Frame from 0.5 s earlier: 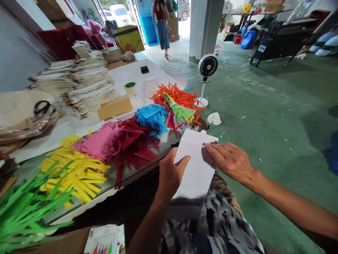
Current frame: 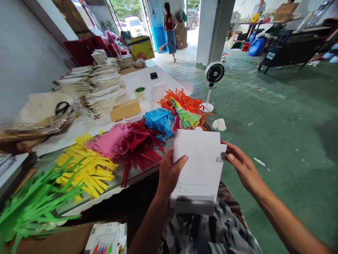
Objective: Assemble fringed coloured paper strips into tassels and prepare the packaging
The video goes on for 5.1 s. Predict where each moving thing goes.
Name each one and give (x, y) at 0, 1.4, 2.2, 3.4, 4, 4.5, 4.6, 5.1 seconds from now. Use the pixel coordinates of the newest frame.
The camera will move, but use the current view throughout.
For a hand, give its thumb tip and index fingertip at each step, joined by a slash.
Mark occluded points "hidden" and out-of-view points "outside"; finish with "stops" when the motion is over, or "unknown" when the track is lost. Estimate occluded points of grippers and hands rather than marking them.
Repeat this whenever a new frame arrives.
white cardboard packaging envelope: (197, 171) (216, 180) (208, 174) (205, 174) (210, 174) (210, 173) (211, 175) (212, 180)
left hand: (187, 155)/(184, 150) (195, 163)/(197, 157) (181, 159)/(184, 161) (182, 160)/(183, 163) (190, 160)/(181, 163) (187, 159)/(182, 165) (189, 159)/(183, 165) (191, 157)/(185, 155)
right hand: (226, 155)/(222, 145) (208, 157)/(207, 147) (227, 154)/(219, 146) (222, 156)/(217, 147) (230, 158)/(231, 152) (229, 155)/(229, 157) (229, 154)/(230, 158) (230, 157)/(227, 152)

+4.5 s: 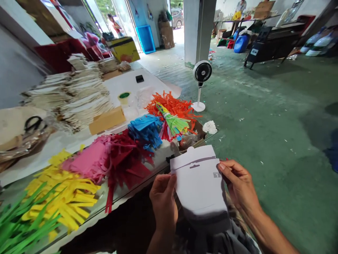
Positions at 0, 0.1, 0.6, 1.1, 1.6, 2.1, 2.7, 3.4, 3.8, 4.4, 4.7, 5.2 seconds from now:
white cardboard packaging envelope: (201, 189) (202, 191) (203, 196) (201, 204) (202, 206) (203, 208) (203, 205) (205, 206) (201, 200) (206, 205) (205, 205) (206, 203)
left hand: (175, 176)/(171, 181) (176, 176)/(171, 181) (179, 172)/(174, 168) (181, 174)/(184, 165) (185, 173)/(185, 174) (184, 173)/(184, 170) (192, 177)/(192, 168) (195, 177)/(196, 171) (193, 173)/(192, 165) (187, 161)/(198, 164) (185, 161)/(196, 163) (202, 180)/(197, 159)
right hand: (219, 165)/(220, 167) (219, 165)/(221, 168) (221, 167)/(218, 160) (215, 168)/(208, 161) (213, 166)/(207, 169) (212, 171)/(209, 169) (206, 176)/(197, 166) (207, 171)/(202, 173) (209, 170)/(200, 154) (204, 177)/(195, 164) (204, 175)/(197, 165) (205, 172)/(201, 162)

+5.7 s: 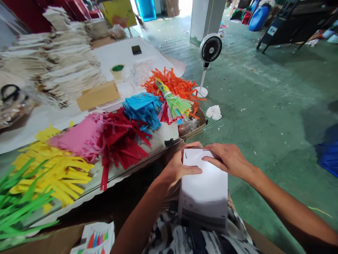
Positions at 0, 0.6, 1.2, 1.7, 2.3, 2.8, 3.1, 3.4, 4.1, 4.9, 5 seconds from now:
white cardboard packaging envelope: (204, 189) (205, 191) (192, 187) (193, 190) (191, 192) (187, 192) (186, 193) (185, 194) (184, 196) (183, 192) (184, 193)
left hand: (204, 173)/(198, 144) (205, 180)/(204, 161) (191, 182)/(191, 167) (191, 185)/(191, 171) (189, 178)/(187, 166) (179, 163)/(178, 163) (178, 164)/(175, 164) (180, 164)/(178, 162) (183, 166)/(181, 166) (160, 161)/(166, 165) (151, 164)/(160, 168)
right hand: (205, 160)/(203, 150) (205, 164)/(204, 157) (196, 160)/(196, 155) (196, 168)/(197, 161) (193, 169)/(198, 170) (196, 165)/(197, 169) (194, 165)/(192, 170) (192, 165)/(192, 170) (186, 165)/(187, 173) (188, 160)/(189, 162) (181, 157)/(181, 159)

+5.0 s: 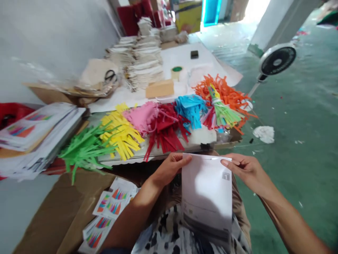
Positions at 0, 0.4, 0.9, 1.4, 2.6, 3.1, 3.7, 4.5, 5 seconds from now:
white cardboard packaging envelope: (207, 198) (189, 144) (190, 140) stops
tan sticker backing sheet: (160, 89) (160, 89) (155, 89) (169, 69) (245, 108) (273, 117) (261, 168) (238, 181) (234, 181)
left hand: (193, 158)/(196, 164) (161, 102)/(163, 102) (136, 79)/(137, 82) (145, 80)/(142, 81) (241, 120)/(245, 115) (327, 158)/outside outside/(307, 89) (305, 138)/(302, 145) (296, 139)/(290, 147)
right hand: (220, 164)/(217, 165) (194, 104)/(193, 106) (192, 103)/(190, 99) (200, 92)/(203, 82) (317, 120)/(317, 103) outside outside outside/(328, 147) (322, 165)/(313, 152)

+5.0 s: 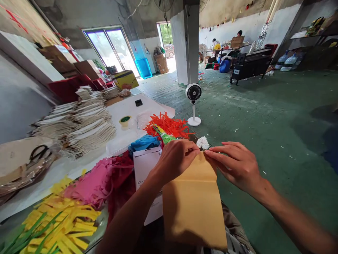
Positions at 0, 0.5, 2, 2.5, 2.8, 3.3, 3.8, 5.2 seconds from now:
white cardboard packaging envelope: (149, 182) (149, 182) (175, 211) (183, 215) (183, 214) (183, 215) (182, 215) (185, 211)
tan sticker backing sheet: (194, 198) (176, 215) (149, 248) outside outside outside outside outside
left hand: (198, 151)/(200, 156) (179, 163)/(182, 169) (161, 187)/(161, 197) (169, 192)/(167, 202) (171, 192)/(170, 202) (172, 193)/(172, 199) (171, 194)/(172, 201) (160, 195)/(167, 200)
right hand: (214, 159)/(205, 156) (202, 167)/(198, 169) (169, 175)/(165, 161) (175, 194)/(176, 193) (175, 191)/(177, 191) (176, 190)/(176, 190) (176, 190)/(176, 173) (190, 175)/(189, 183)

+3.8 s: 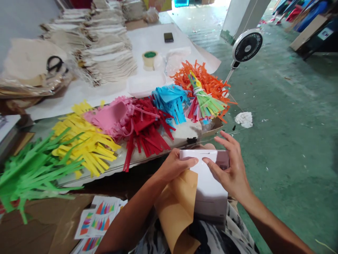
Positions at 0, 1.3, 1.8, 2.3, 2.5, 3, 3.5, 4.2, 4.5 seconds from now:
white cardboard packaging envelope: (206, 183) (210, 182) (225, 166) (198, 156) (187, 160) (191, 176) stops
tan sticker backing sheet: (177, 207) (169, 217) (152, 142) (141, 90) (138, 76) (155, 150) (201, 150) (255, 145) (267, 150)
left hand: (200, 160)/(196, 166) (191, 158)/(191, 164) unknown
right hand: (207, 159)/(213, 142) (230, 150)/(220, 157) (255, 124)/(249, 132) (215, 126)/(214, 122) (198, 128)/(196, 123) (234, 131)/(208, 134) (237, 142)/(231, 133) (299, 132)/(285, 128) (312, 137)/(295, 134)

